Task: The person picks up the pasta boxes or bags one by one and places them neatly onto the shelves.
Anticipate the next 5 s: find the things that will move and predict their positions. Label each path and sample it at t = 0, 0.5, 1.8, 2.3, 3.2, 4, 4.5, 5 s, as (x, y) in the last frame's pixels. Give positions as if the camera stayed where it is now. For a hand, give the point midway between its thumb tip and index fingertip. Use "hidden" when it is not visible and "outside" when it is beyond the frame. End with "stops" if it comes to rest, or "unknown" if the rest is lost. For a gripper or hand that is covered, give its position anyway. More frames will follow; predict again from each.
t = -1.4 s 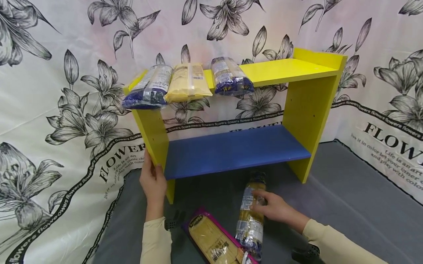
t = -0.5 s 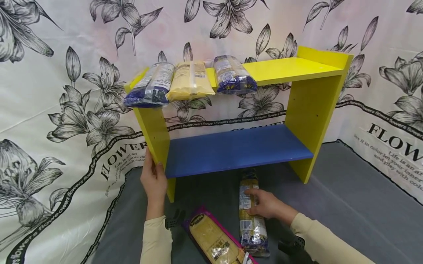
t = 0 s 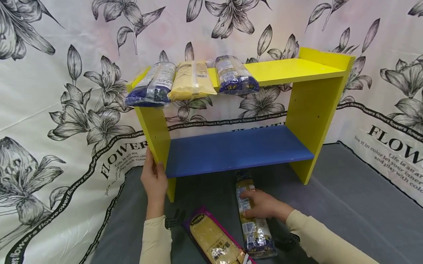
clear spaghetti bag with blue ends: (254, 215) (258, 215) (298, 229) (325, 212) (335, 90) (280, 63) (275, 71) (274, 73)
right hand: (245, 205) (253, 206) (301, 235) (327, 207) (336, 78) (283, 51) (281, 54) (295, 57)

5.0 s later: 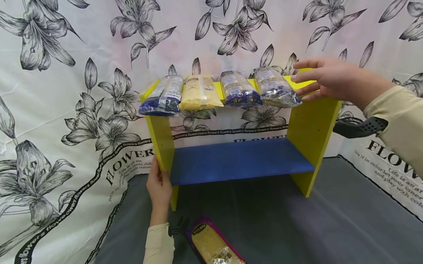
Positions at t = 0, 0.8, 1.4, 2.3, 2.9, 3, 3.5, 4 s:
right hand: (295, 72) (291, 90) (290, 89) (305, 126) (257, 213) (251, 224) (223, 254) (218, 260)

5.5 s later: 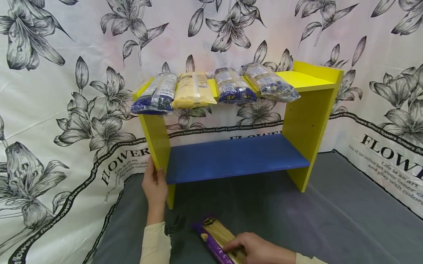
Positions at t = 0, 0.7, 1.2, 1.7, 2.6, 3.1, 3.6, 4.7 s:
purple spaghetti bag: (227, 248) (321, 228) (345, 153) (370, 73) (311, 73) (306, 73) hidden (300, 78)
right hand: (230, 255) (319, 221) unknown

